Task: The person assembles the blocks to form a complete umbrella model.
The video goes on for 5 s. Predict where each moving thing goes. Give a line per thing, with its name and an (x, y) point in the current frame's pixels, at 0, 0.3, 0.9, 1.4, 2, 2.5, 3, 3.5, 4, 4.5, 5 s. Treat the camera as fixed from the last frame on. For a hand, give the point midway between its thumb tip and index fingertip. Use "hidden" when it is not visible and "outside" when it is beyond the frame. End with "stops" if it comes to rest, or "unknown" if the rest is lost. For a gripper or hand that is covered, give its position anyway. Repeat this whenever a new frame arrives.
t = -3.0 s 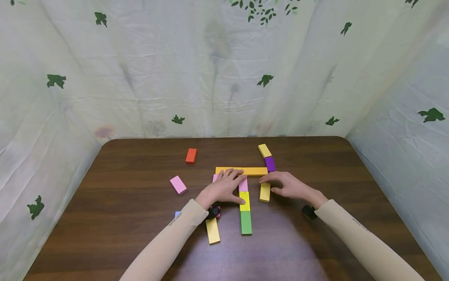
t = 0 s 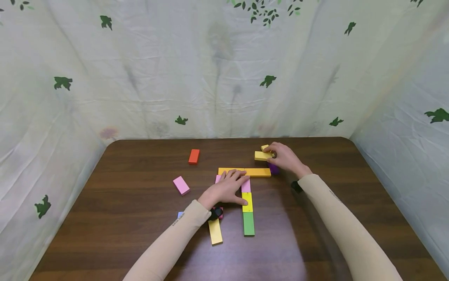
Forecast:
pale yellow block: (263, 156) (260, 153) (257, 151) (253, 151) (253, 152) (252, 150) (252, 146) stops
right hand: (258, 156) (255, 153) (252, 151) (249, 151) (252, 155) (252, 154) (251, 151) (251, 149) (252, 149) stops

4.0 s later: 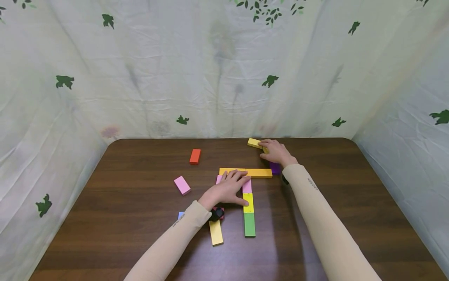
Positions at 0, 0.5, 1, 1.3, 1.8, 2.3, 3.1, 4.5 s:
right hand: (253, 149) (253, 149) (256, 151) (255, 150) (259, 150) (259, 151) (260, 152) (240, 184)

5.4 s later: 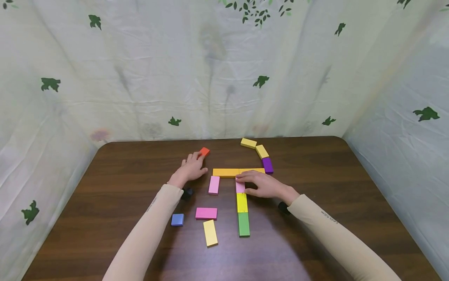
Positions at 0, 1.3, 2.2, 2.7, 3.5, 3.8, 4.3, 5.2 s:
red block: (203, 153) (222, 147) (227, 144) (229, 143) stops
left hand: (199, 162) (216, 154) (222, 152) (225, 151) (227, 151) (226, 150) (217, 156) (208, 189)

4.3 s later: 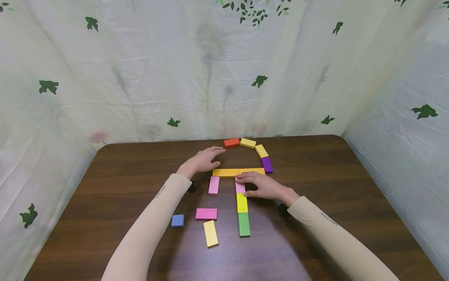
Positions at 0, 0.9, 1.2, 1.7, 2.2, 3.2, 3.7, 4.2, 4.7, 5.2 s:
light pink block: (214, 185) (214, 186) (212, 186) (205, 184) (204, 183) (202, 171) (205, 167) (213, 157) (218, 152) (219, 150)
left hand: (216, 157) (207, 189) (203, 193) (200, 189) (198, 184) (197, 172) (200, 174) (207, 163) (211, 157) (213, 155)

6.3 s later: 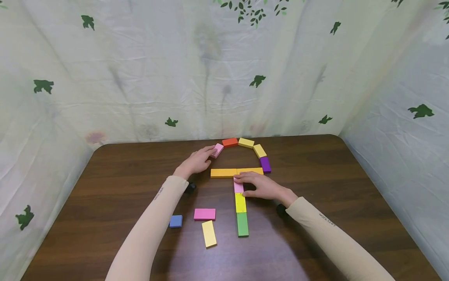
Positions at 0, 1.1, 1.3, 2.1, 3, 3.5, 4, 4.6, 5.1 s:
light pink block: (170, 186) (170, 186) (174, 189) (175, 188) (196, 172) (204, 168) (204, 167) (207, 165) (209, 165)
left hand: (208, 155) (173, 185) (171, 187) (173, 187) (193, 173) (201, 169) (197, 171) (201, 170) (201, 170)

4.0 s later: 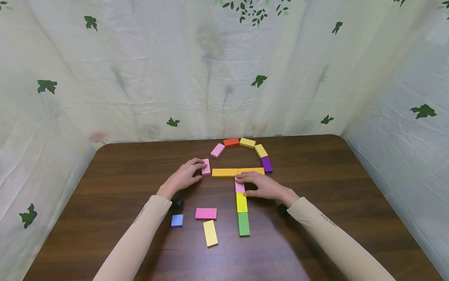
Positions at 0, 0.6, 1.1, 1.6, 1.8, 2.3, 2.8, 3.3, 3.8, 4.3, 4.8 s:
left hand: (198, 171) (202, 170) (203, 170) (203, 170) (203, 170) (202, 171) (200, 171) (196, 184) (202, 211) (205, 231) (210, 235)

